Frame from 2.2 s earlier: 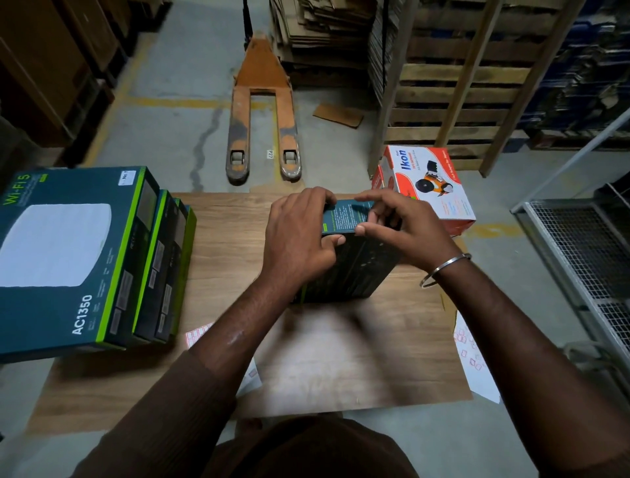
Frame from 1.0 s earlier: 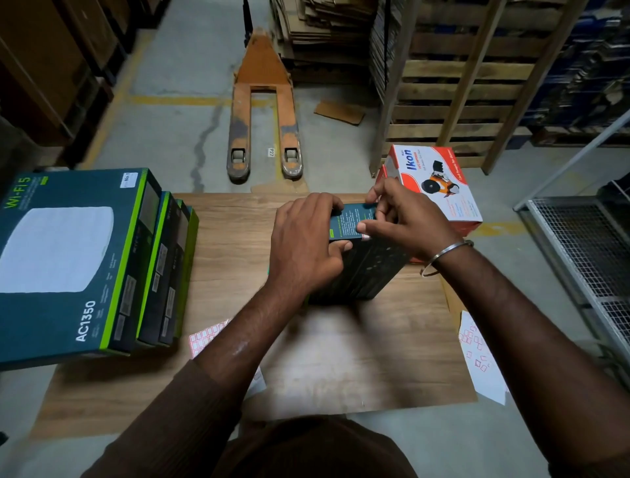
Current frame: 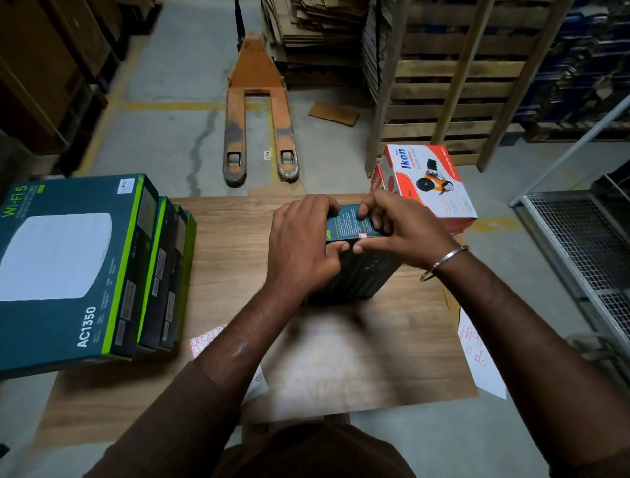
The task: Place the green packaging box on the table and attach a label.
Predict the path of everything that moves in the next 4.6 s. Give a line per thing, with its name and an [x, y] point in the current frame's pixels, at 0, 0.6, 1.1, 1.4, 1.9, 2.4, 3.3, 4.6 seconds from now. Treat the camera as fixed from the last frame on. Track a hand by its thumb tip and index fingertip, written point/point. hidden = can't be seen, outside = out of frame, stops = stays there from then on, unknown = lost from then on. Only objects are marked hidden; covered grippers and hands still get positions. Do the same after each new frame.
green Omada AC1350 Wi-Fi box: [348, 259] [348, 258] [348, 258] [349, 257] [347, 258] [346, 260] [347, 265] [333, 275]
left hand: [343, 244]/[333, 212] [345, 246]/[332, 213] [345, 245]/[333, 211] [345, 245]/[333, 211] [343, 245]/[332, 212] [342, 246]/[332, 213] [409, 244]/[424, 188] [341, 286]/[338, 240]
right hand: [355, 247]/[365, 216] [353, 230]/[362, 218] [359, 229]/[363, 217] [358, 232]/[364, 218] [356, 237]/[365, 219] [352, 235]/[362, 219] [409, 267]/[419, 237] [387, 299]/[412, 255]

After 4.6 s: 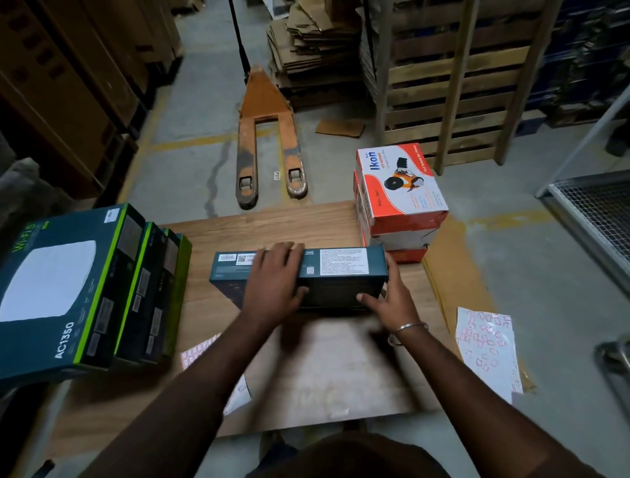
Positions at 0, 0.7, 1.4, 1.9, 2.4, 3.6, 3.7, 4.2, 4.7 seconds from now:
green Omada AC1350 Wi-Fi box: [307, 282] [309, 268] [310, 265] [309, 260] [309, 260] [301, 257] stops
sheet of red-and-white labels: [212, 373] [212, 373] [212, 373] [212, 373] [212, 373] [187, 387] [186, 389] [172, 419] [157, 420]
left hand: [306, 291]/[299, 246] [358, 263]/[367, 224] [267, 262]/[246, 229] [263, 265]/[246, 221] [256, 275]/[228, 229] [186, 451]/[185, 443] [186, 448]/[181, 447] [187, 450]/[191, 448] [187, 445]/[190, 442]
right hand: [359, 302]/[383, 255] [376, 302]/[391, 263] [356, 258]/[366, 214] [361, 263]/[368, 227] [354, 298]/[369, 260] [227, 428]/[225, 400] [227, 438]/[225, 405] [228, 449]/[223, 425] [197, 432]/[195, 425]

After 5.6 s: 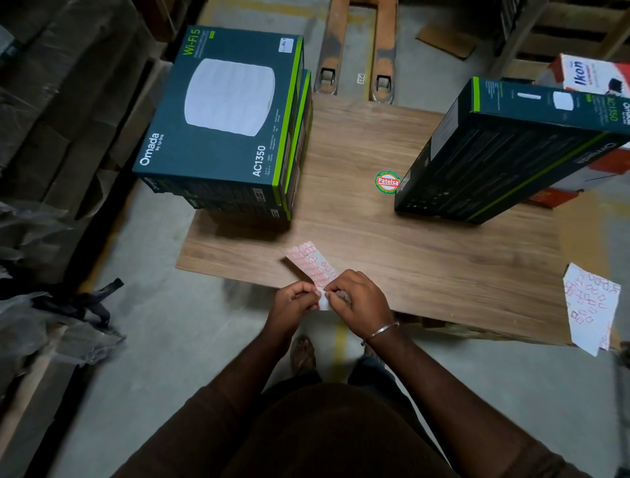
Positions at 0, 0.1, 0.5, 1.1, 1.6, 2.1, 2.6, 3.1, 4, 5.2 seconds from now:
sheet of red-and-white labels: [317, 271] [317, 270] [323, 274] [323, 275] [324, 270] [326, 259] [329, 256] [353, 275] stops
left hand: [318, 297]/[320, 299] [316, 297]/[318, 300] [310, 292]/[304, 285] [310, 302]/[317, 289] [312, 304]/[318, 285] [316, 297]/[311, 273] [343, 277]/[346, 259] [488, 148]/[503, 107] [511, 136]/[524, 79] [532, 138]/[529, 84]
right hand: [332, 294]/[329, 293] [330, 294]/[329, 295] [327, 292]/[327, 295] [331, 290]/[332, 295] [333, 286]/[333, 291] [348, 284]/[346, 282] [375, 273]/[371, 263] [471, 232]/[473, 227] [591, 132]/[591, 122] [574, 121]/[568, 119]

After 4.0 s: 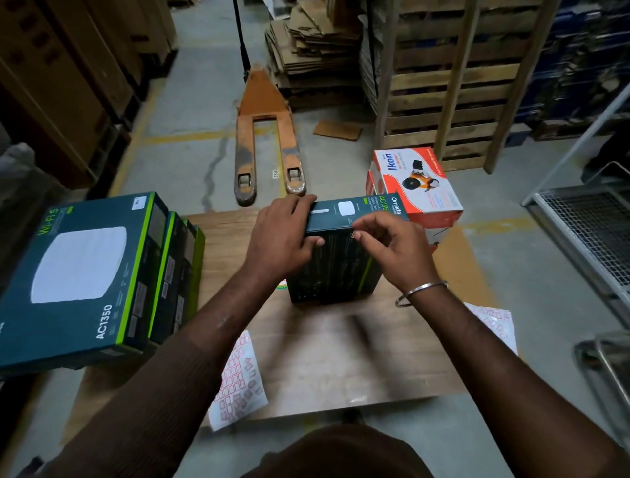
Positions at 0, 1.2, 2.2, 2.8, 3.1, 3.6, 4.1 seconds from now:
left hand: [320, 240]/[311, 199] [332, 240]/[314, 202] [340, 229]/[317, 212] [340, 230]/[318, 210] [342, 230]/[320, 211] [354, 231]/[344, 193] [400, 236]/[405, 211]
right hand: [360, 232]/[356, 225] [350, 224]/[347, 223] [352, 216]/[351, 195] [342, 216]/[348, 181] [343, 214]/[345, 179] [420, 231]/[414, 218] [376, 295]/[383, 262]

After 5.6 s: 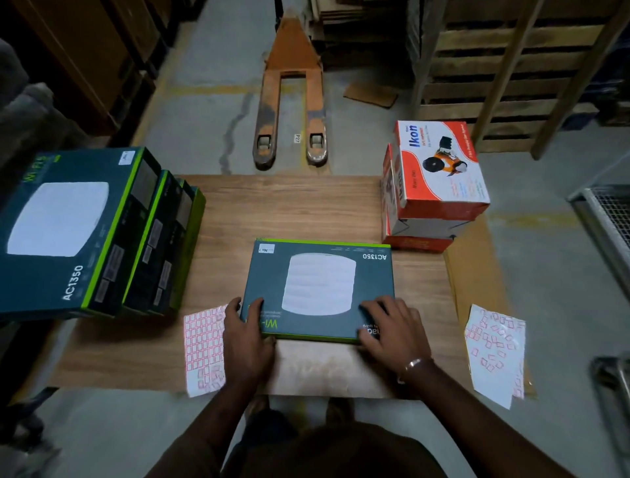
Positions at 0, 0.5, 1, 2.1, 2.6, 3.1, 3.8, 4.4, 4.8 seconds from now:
green Omada AC1350 Wi-Fi box: [320, 289] [317, 293] [311, 295] [340, 317] [414, 340] [423, 322] [422, 313] stops
left hand: [270, 345]/[260, 305] [306, 339]/[288, 328] [294, 327]/[264, 285] [316, 422]/[294, 333] [401, 455]/[373, 355] [416, 416]/[390, 341] [407, 391]/[391, 333] [422, 388]/[386, 331] [396, 411]/[392, 344]
right hand: [366, 332]/[367, 308] [348, 274]/[349, 244] [351, 341]/[355, 304] [365, 401]/[381, 356] [448, 430]/[464, 388] [458, 405]/[473, 363] [459, 391]/[473, 351] [460, 385]/[473, 348] [454, 403]/[470, 354]

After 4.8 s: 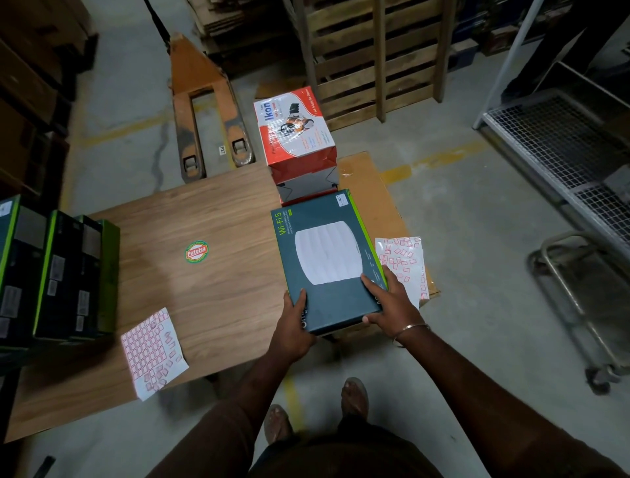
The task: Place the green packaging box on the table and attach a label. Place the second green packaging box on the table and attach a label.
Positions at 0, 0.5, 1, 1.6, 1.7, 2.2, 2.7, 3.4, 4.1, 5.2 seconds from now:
green Omada AC1350 Wi-Fi box: [15, 271] [15, 271] [15, 271] [15, 271] [15, 271] outside outside [134, 243] [180, 239] [156, 199]
left hand: [315, 343]/[301, 291] [315, 337]/[301, 291] [248, 326]/[242, 302] [12, 376]/[8, 353] outside outside outside [120, 283]/[115, 284] [181, 292]/[165, 282] [163, 206]/[106, 163]
right hand: [363, 320]/[365, 276] [357, 315]/[362, 270] [269, 296]/[262, 293] [71, 343]/[61, 345] [43, 346]/[35, 346] outside outside [204, 271]/[213, 252] [234, 277]/[247, 247] [193, 200]/[190, 148]

